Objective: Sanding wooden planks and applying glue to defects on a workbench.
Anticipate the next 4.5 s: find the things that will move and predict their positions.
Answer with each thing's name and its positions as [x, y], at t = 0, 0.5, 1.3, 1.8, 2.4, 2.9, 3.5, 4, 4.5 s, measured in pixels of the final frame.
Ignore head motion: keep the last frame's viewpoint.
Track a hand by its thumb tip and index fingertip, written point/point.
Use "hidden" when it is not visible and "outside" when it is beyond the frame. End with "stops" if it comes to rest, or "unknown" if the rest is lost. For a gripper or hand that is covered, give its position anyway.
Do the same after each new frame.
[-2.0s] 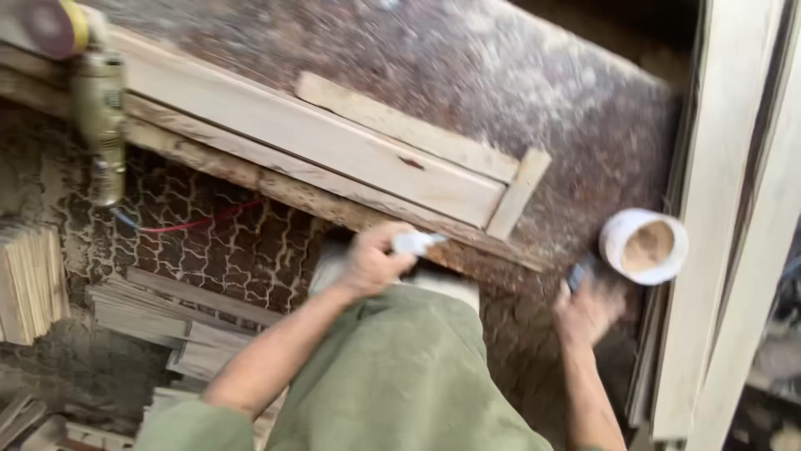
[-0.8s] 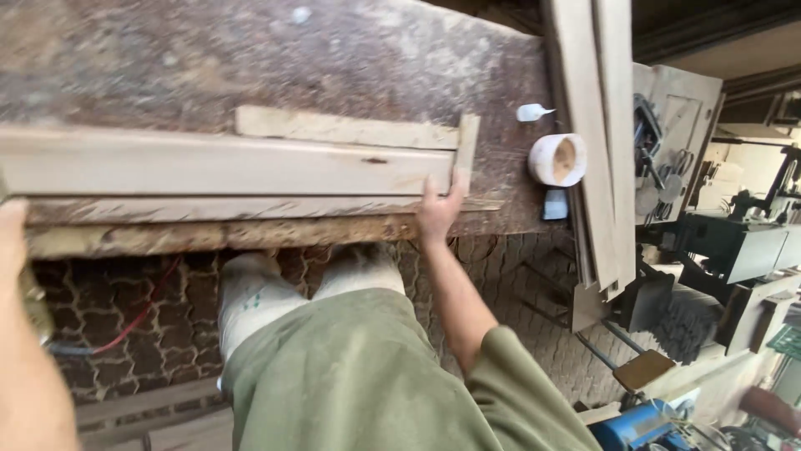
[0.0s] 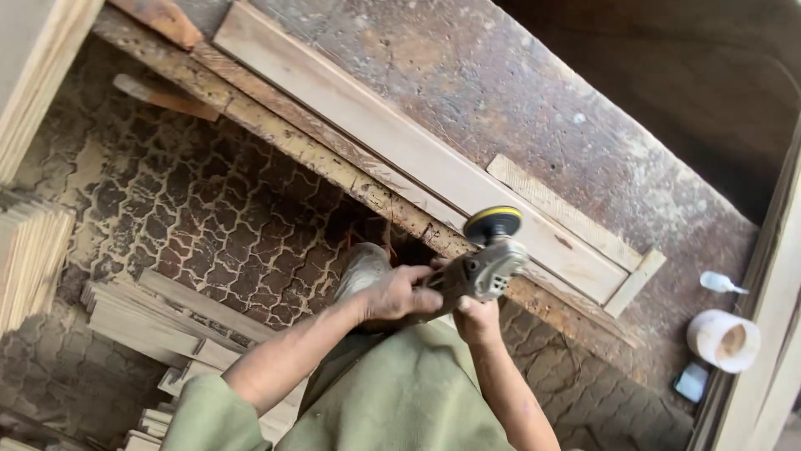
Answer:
handheld electric disc sander: [461, 278] [498, 308] [348, 180] [268, 107] [375, 126] [398, 149] stops
small white glue bottle: [717, 282] [717, 282] [717, 282] [717, 282] [717, 282] [717, 282] [718, 277] [427, 165] [226, 56]
left hand: [449, 306]/[443, 287] [453, 341]/[430, 328] [352, 264]/[352, 261] [247, 155]/[291, 169] [369, 161]/[351, 143] [480, 205]/[483, 187] [712, 281]/[713, 268] [435, 177]/[432, 162] [239, 63]/[234, 73]
right hand: [461, 305]/[457, 258] [505, 306]/[508, 282] [345, 173]/[363, 167] [315, 164]/[326, 151] [499, 262]/[511, 256] [722, 346]/[725, 347] [666, 349]/[664, 352] [598, 259]/[600, 261] [335, 47]/[333, 46]

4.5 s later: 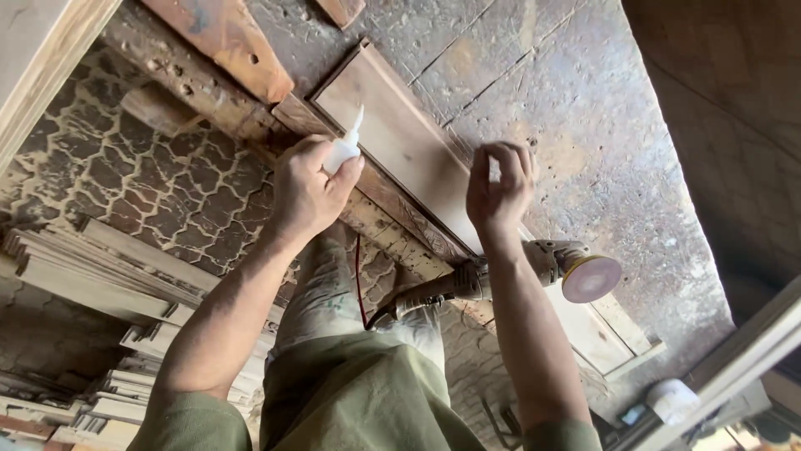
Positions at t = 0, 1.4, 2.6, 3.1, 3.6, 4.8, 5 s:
small white glue bottle: [342, 152] [337, 151] [304, 214] hidden hidden [367, 255] [323, 224]
blue sandpaper piece: [633, 415] [633, 415] [633, 415] [633, 415] [647, 420] [327, 137] [323, 131]
left hand: [356, 160]/[342, 168] [346, 152]/[330, 186] [304, 245]/[295, 226] unknown
right hand: [482, 150]/[484, 152] [475, 128]/[481, 128] [385, 245]/[390, 247] [592, 401]/[592, 402] [625, 418]/[628, 419] [360, 150]/[336, 127] [348, 161]/[329, 123]

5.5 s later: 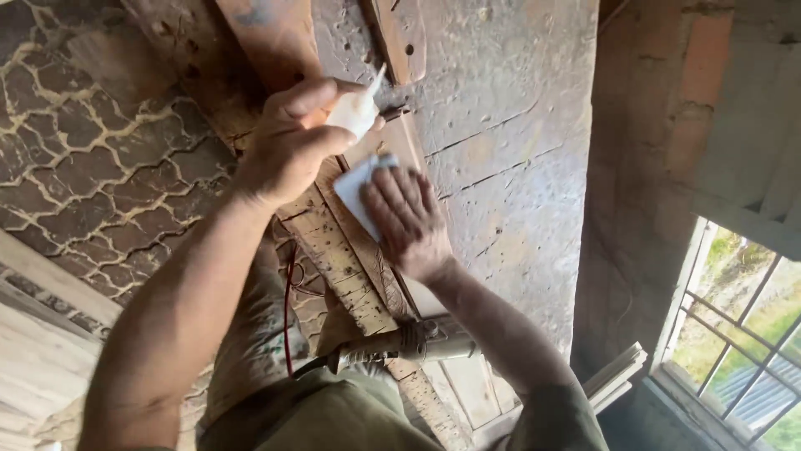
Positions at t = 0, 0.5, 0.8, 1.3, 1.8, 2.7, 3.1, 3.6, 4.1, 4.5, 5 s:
small white glue bottle: [354, 113] [364, 119] [365, 121] [332, 184] [338, 189] [332, 195] [314, 201] [238, 276] [451, 439] [477, 448] outside
blue sandpaper piece: [364, 192] [362, 206] [360, 206] [384, 248] [387, 252] [389, 251] [382, 248] [265, 281] [455, 447] outside outside
left hand: [357, 148]/[363, 112] [356, 148]/[371, 87] [356, 146]/[363, 78] [346, 197]/[336, 191] [362, 197]/[338, 202] [358, 203]/[337, 205] [337, 221]/[316, 218] [239, 305]/[240, 265] outside/[465, 438] outside outside
right hand: [370, 205]/[366, 180] [365, 218]/[359, 195] [359, 219]/[359, 192] [393, 279]/[382, 242] [400, 277]/[384, 243] [406, 276]/[387, 242] [381, 276]/[381, 238] [293, 296]/[272, 261] outside outside outside

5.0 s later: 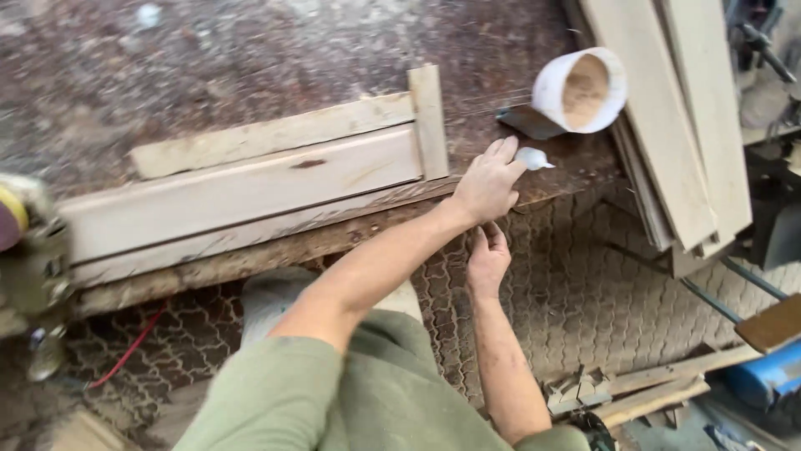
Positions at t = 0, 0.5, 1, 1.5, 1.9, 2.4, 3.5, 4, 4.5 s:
handheld electric disc sander: [34, 266] [36, 254] [9, 375] [3, 383] [56, 339] [305, 231] [151, 268] outside outside
left hand: [512, 186]/[517, 167] [97, 274]/[32, 268] [25, 431]/[68, 361] [111, 426]/[96, 426] [64, 368]/[93, 333] [295, 261]/[300, 245] [145, 297]/[174, 281] outside outside
right hand: [472, 228]/[479, 218] [253, 288]/[254, 275] [29, 398]/[38, 328] outside [46, 368]/[80, 320] [277, 250]/[290, 222] [163, 276]/[170, 256] outside outside

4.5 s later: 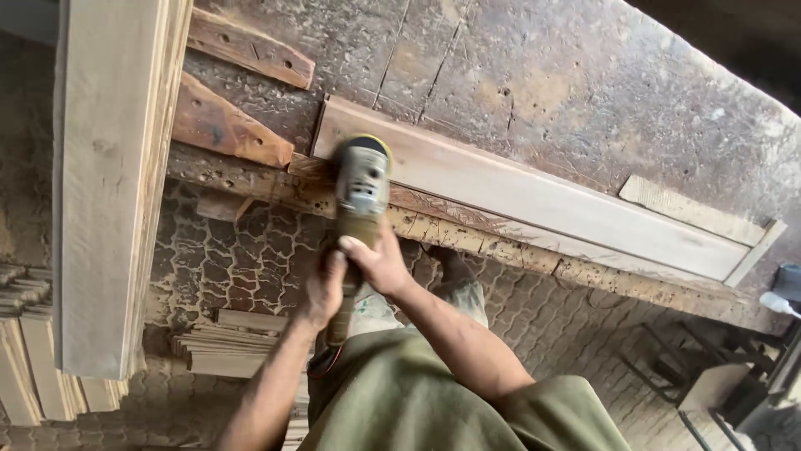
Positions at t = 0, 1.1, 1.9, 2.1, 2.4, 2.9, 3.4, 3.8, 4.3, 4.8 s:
handheld electric disc sander: [357, 225] [455, 234] [628, 282] [471, 247] [361, 237] [650, 290] [625, 296] [381, 245] [457, 261] [377, 266]
left hand: [360, 246]/[361, 235] [433, 259]/[429, 250] [645, 308]/[593, 288] [462, 275]/[455, 270] [357, 268]/[359, 250] [647, 311]/[613, 297] [641, 321]/[590, 304] [376, 265]/[364, 261] [463, 318]/[432, 290] [412, 318]/[392, 288]
right hand: [338, 236]/[347, 205] [461, 251]/[461, 230] [625, 286]/[612, 281] [456, 263]/[461, 245] [359, 261]/[368, 233] [643, 292]/[628, 281] [612, 300]/[602, 290] [369, 264]/[373, 240] [468, 289]/[463, 259] [362, 285]/[369, 247]

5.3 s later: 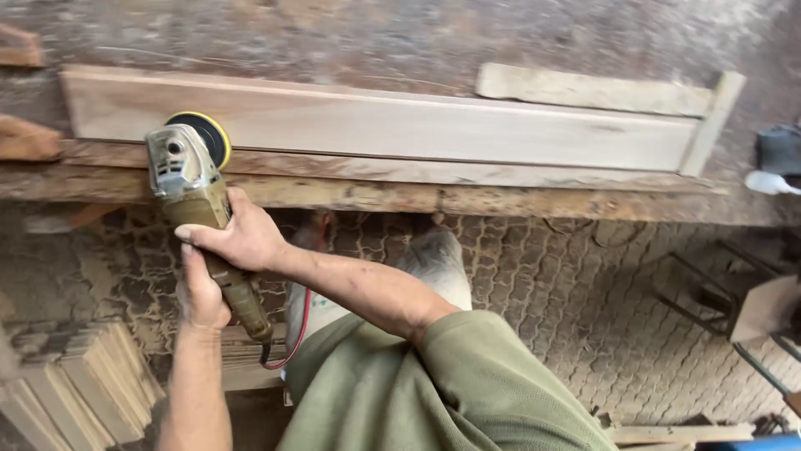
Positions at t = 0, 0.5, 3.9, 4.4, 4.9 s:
handheld electric disc sander: [203, 219] [586, 210] hidden hidden hidden
left hand: [200, 227]/[222, 220] [588, 234]/[559, 222] unknown
right hand: [180, 236]/[215, 208] [582, 207]/[569, 213] [595, 299]/[602, 296] outside outside

